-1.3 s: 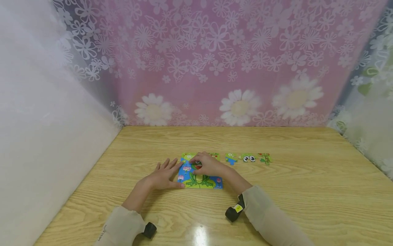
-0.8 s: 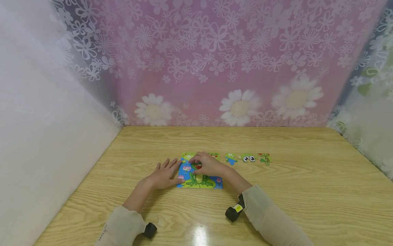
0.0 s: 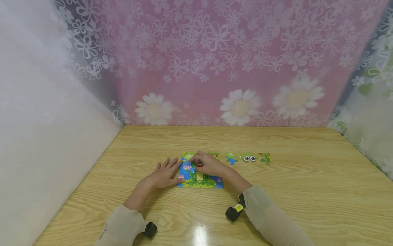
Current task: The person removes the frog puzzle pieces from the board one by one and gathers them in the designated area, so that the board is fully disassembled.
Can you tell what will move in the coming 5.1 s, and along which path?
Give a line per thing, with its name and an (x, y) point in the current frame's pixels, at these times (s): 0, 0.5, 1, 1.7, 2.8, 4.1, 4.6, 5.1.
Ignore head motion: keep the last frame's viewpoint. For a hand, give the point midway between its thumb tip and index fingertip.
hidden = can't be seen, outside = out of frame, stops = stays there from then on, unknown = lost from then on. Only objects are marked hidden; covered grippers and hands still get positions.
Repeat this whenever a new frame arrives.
pink lotus puzzle piece: (188, 168) (188, 168) (188, 168) (195, 164) (230, 166) (234, 171) stops
right hand: (196, 165) (196, 166) (196, 165) (203, 162) (238, 164) (241, 169) (241, 169) (227, 166)

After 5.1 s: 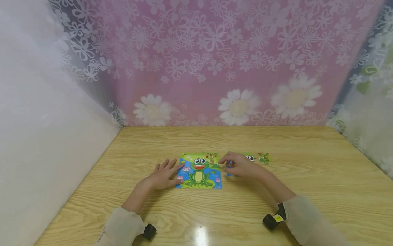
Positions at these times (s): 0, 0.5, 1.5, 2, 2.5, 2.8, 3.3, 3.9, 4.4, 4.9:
frog mouth puzzle piece: (199, 169) (199, 169) (199, 168) (199, 168) (208, 166) (221, 165) (240, 166) (251, 170) stops
right hand: (225, 166) (208, 167) (202, 168) (203, 167) (212, 166) (225, 165) (244, 165) (255, 169) stops

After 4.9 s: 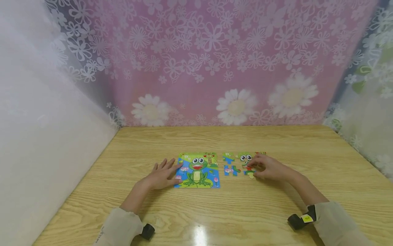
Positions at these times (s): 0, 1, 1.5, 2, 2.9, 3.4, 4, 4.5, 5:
blue pond puzzle piece: (212, 169) (212, 169) (211, 169) (212, 168) (212, 167) (228, 164) (249, 164) (263, 167) (266, 169)
right hand: (253, 171) (222, 166) (214, 169) (213, 168) (217, 166) (234, 163) (255, 164) (267, 167) (271, 169)

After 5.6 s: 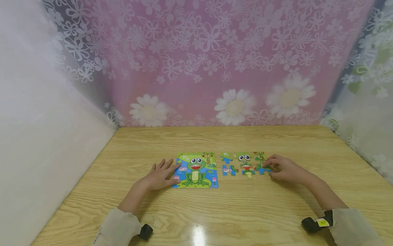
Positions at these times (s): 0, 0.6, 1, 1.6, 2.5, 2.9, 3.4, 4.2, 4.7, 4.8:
right hand: (269, 170) (270, 170) (270, 170) (270, 170) (269, 168) (256, 165) (226, 165) (191, 174) (188, 180) (187, 180)

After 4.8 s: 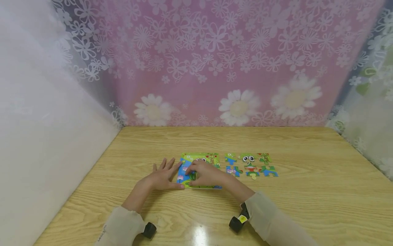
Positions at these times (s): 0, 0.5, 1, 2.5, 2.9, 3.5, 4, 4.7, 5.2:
lotus and lily pad corner piece: (185, 180) (185, 180) (185, 179) (193, 173) (211, 174) (231, 182) (235, 187) stops
right hand: (191, 180) (190, 179) (191, 177) (200, 171) (215, 171) (235, 180) (240, 184) stops

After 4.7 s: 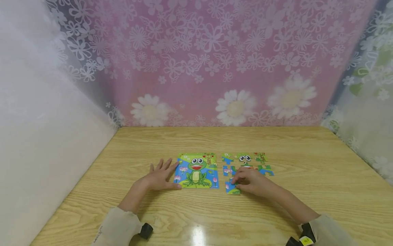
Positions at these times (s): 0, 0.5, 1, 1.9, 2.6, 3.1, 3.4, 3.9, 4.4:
right hand: (238, 186) (238, 186) (238, 186) (231, 182) (204, 177) (200, 178) (200, 178) (200, 180) (202, 176)

